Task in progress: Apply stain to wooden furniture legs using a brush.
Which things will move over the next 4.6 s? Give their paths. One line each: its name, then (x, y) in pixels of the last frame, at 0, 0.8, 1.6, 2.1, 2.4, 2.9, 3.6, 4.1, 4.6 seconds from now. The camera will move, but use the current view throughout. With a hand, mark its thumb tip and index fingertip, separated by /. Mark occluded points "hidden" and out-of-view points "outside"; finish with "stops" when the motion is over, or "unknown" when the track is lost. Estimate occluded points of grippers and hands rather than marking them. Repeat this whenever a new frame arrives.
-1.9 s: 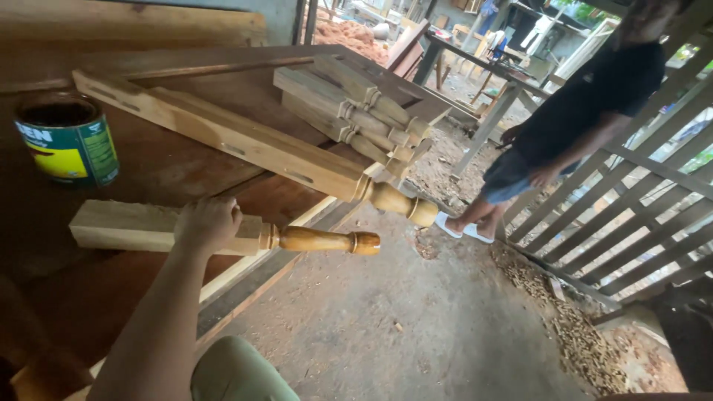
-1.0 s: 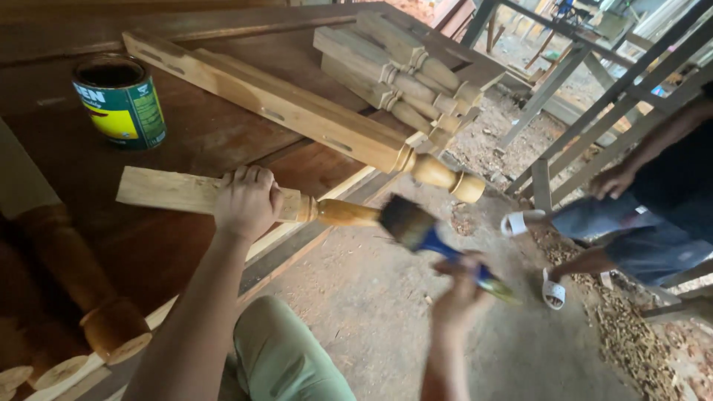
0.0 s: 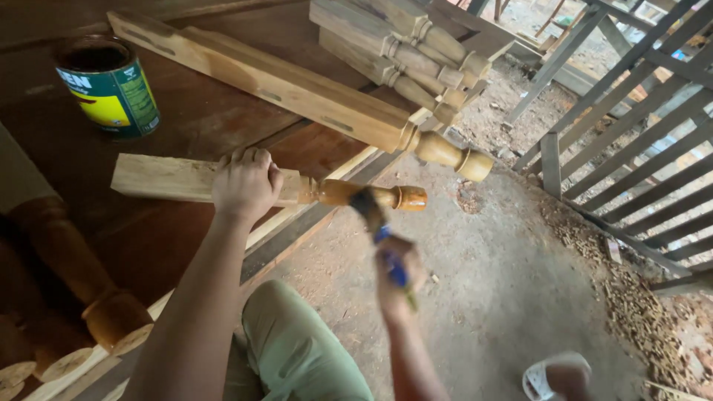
short turned wooden furniture leg: (287, 187) (288, 188) (290, 191) (292, 194) (294, 196) (295, 196) (292, 201) (286, 198) (282, 200)
blue-handled paintbrush: (384, 239) (407, 241) (350, 257) (483, 200) (488, 173) (463, 173) (479, 231) (497, 178) (480, 191)
left hand: (273, 169)/(266, 169) (273, 170)/(266, 170) (272, 173)/(264, 172) (277, 182)/(271, 178) (288, 181)/(269, 182) (290, 186)/(269, 186) (287, 189)/(267, 187) (287, 192)/(267, 185) (296, 227)/(268, 184)
right hand: (381, 253)/(385, 248) (401, 249)/(406, 245) (350, 257)/(353, 258) (481, 190)/(487, 190) (485, 162)/(487, 162) (469, 157)/(469, 155) (479, 221)/(479, 220) (497, 171)/(499, 167) (480, 181)/(484, 174)

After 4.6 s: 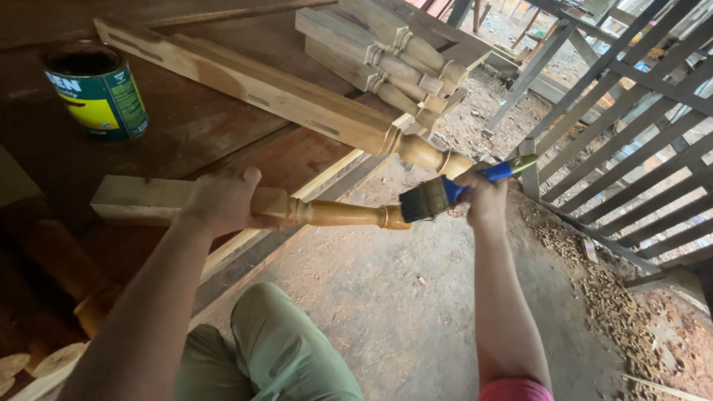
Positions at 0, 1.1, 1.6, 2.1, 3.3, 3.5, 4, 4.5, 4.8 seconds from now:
blue-handled paintbrush: (463, 189) (422, 255) (443, 189) (472, 214) (459, 203) (465, 204) (425, 254) (452, 224) (458, 241)
left hand: (283, 231)/(254, 189) (281, 231)/(243, 201) (282, 230)/(244, 200) (280, 232)/(238, 202) (273, 222)/(241, 187) (266, 236)/(246, 184) (271, 231)/(241, 192) stops
right hand: (463, 179)/(467, 173) (418, 250)/(422, 249) (439, 187)/(443, 186) (476, 209)/(481, 209) (457, 201)/(464, 199) (460, 202)/(468, 198) (421, 252)/(426, 249) (444, 222)/(453, 222) (462, 239)/(466, 238)

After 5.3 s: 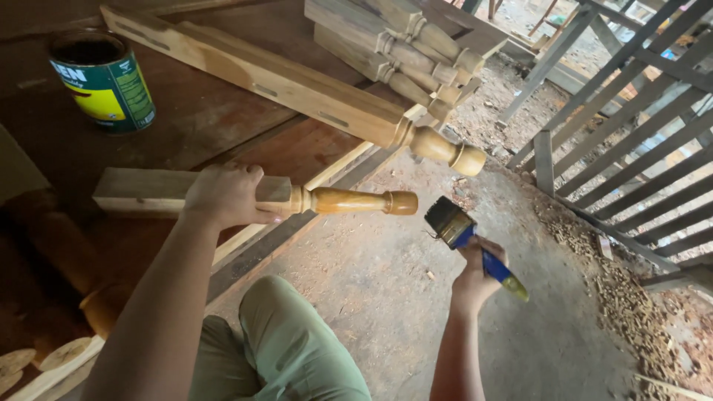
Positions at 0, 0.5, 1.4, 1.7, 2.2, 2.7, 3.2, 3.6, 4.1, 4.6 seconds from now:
blue-handled paintbrush: (472, 245) (446, 260) (398, 261) (417, 250) (448, 230) (449, 168) (444, 162) (464, 201) (401, 272) (402, 244)
left hand: (281, 222)/(251, 183) (281, 223)/(250, 183) (281, 221)/(259, 181) (282, 224)/(257, 182) (284, 220)/(260, 178) stops
right hand: (472, 243)/(476, 242) (439, 255)/(445, 254) (392, 253)/(399, 261) (412, 249)/(418, 255) (442, 221)/(446, 230) (440, 170)/(444, 166) (446, 153)/(448, 151) (460, 196)/(467, 198) (397, 266)/(404, 272) (405, 239)/(410, 250)

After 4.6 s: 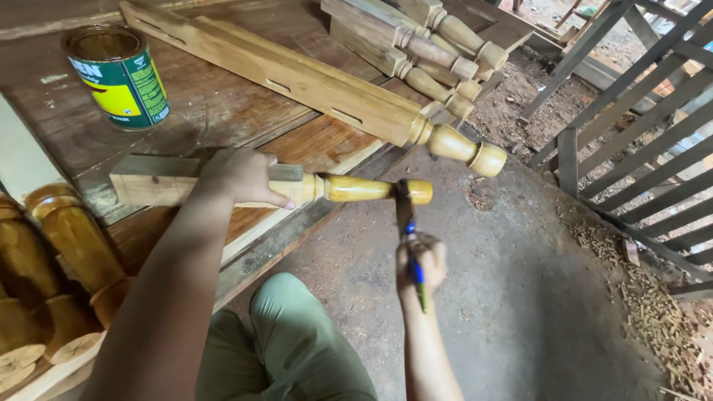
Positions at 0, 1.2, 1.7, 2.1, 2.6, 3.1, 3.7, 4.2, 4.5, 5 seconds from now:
short turned wooden furniture leg: (281, 184) (315, 187) (321, 185) (324, 185) (326, 195) (327, 195) (328, 193) (323, 181) stops
blue-handled paintbrush: (411, 243) (357, 270) (379, 222) (368, 258) (401, 203) (386, 260) (385, 248) (395, 227) (396, 218) (389, 269)
left hand: (290, 212)/(270, 170) (313, 211)/(296, 168) (307, 216)/(307, 170) (313, 216)/(305, 170) (309, 192)/(308, 181) (308, 191)/(306, 181) (311, 187)/(310, 179) (313, 211)/(309, 167) (315, 212)/(308, 167) (303, 205)/(307, 155)
right hand: (415, 238)/(419, 249) (355, 261)/(359, 266) (376, 223)/(381, 229) (365, 254)/(372, 260) (399, 201)/(406, 205) (379, 253)/(389, 260) (381, 244)/(391, 252) (391, 221)/(398, 232) (393, 217)/(398, 228) (385, 268)/(392, 266)

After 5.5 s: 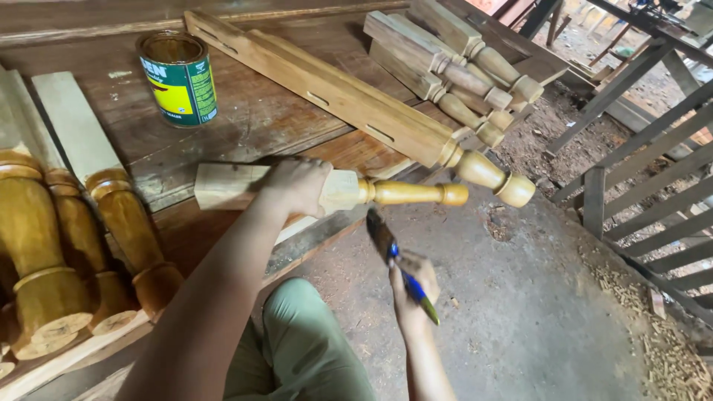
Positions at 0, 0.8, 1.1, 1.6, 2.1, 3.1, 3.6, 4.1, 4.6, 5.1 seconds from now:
short turned wooden furniture leg: (339, 189) (340, 188) (338, 188) (337, 188) (340, 194) (335, 188) (334, 191) (333, 191) (336, 200) (333, 209)
blue-handled paintbrush: (399, 265) (392, 256) (411, 205) (388, 253) (401, 242) (456, 242) (436, 264) (456, 251) (528, 278) (481, 283)
left hand: (323, 215)/(326, 175) (326, 214)/(325, 174) (327, 215)/(325, 173) (327, 216)/(324, 174) (341, 181)/(321, 176) (328, 178)/(320, 173) (327, 177)/(318, 173) (327, 180)/(316, 175) (330, 201)/(315, 186) (327, 225)/(313, 186)
right hand: (395, 260)/(401, 263) (389, 251)/(393, 255) (407, 203)/(414, 207) (388, 256)/(394, 258) (392, 238)/(399, 240) (447, 242)/(453, 246) (433, 261)/(438, 263) (459, 243)/(461, 251) (525, 269)/(531, 276) (479, 277)/(486, 284)

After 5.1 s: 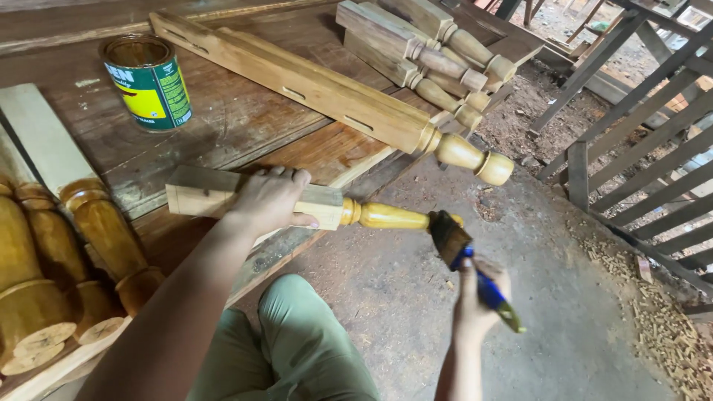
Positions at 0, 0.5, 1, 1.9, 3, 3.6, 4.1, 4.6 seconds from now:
short turned wooden furniture leg: (319, 206) (318, 210) (316, 213) (317, 215) (324, 230) (321, 189) (323, 194) (324, 203)
blue-handled paintbrush: (471, 267) (407, 248) (387, 275) (398, 270) (433, 210) (512, 251) (413, 212) (395, 252)
left hand: (314, 223)/(297, 185) (304, 240)/(295, 188) (303, 236)/(293, 188) (303, 243)/(294, 187) (305, 235)/(301, 202) (325, 218)/(299, 177) (307, 220)/(296, 173) (306, 216)/(301, 180)
right hand: (469, 261)/(476, 267) (399, 244)/(405, 250) (385, 269)/(390, 274) (396, 265)/(402, 267) (428, 198)/(437, 204) (512, 248)/(528, 255) (414, 208)/(422, 210) (390, 247)/(398, 254)

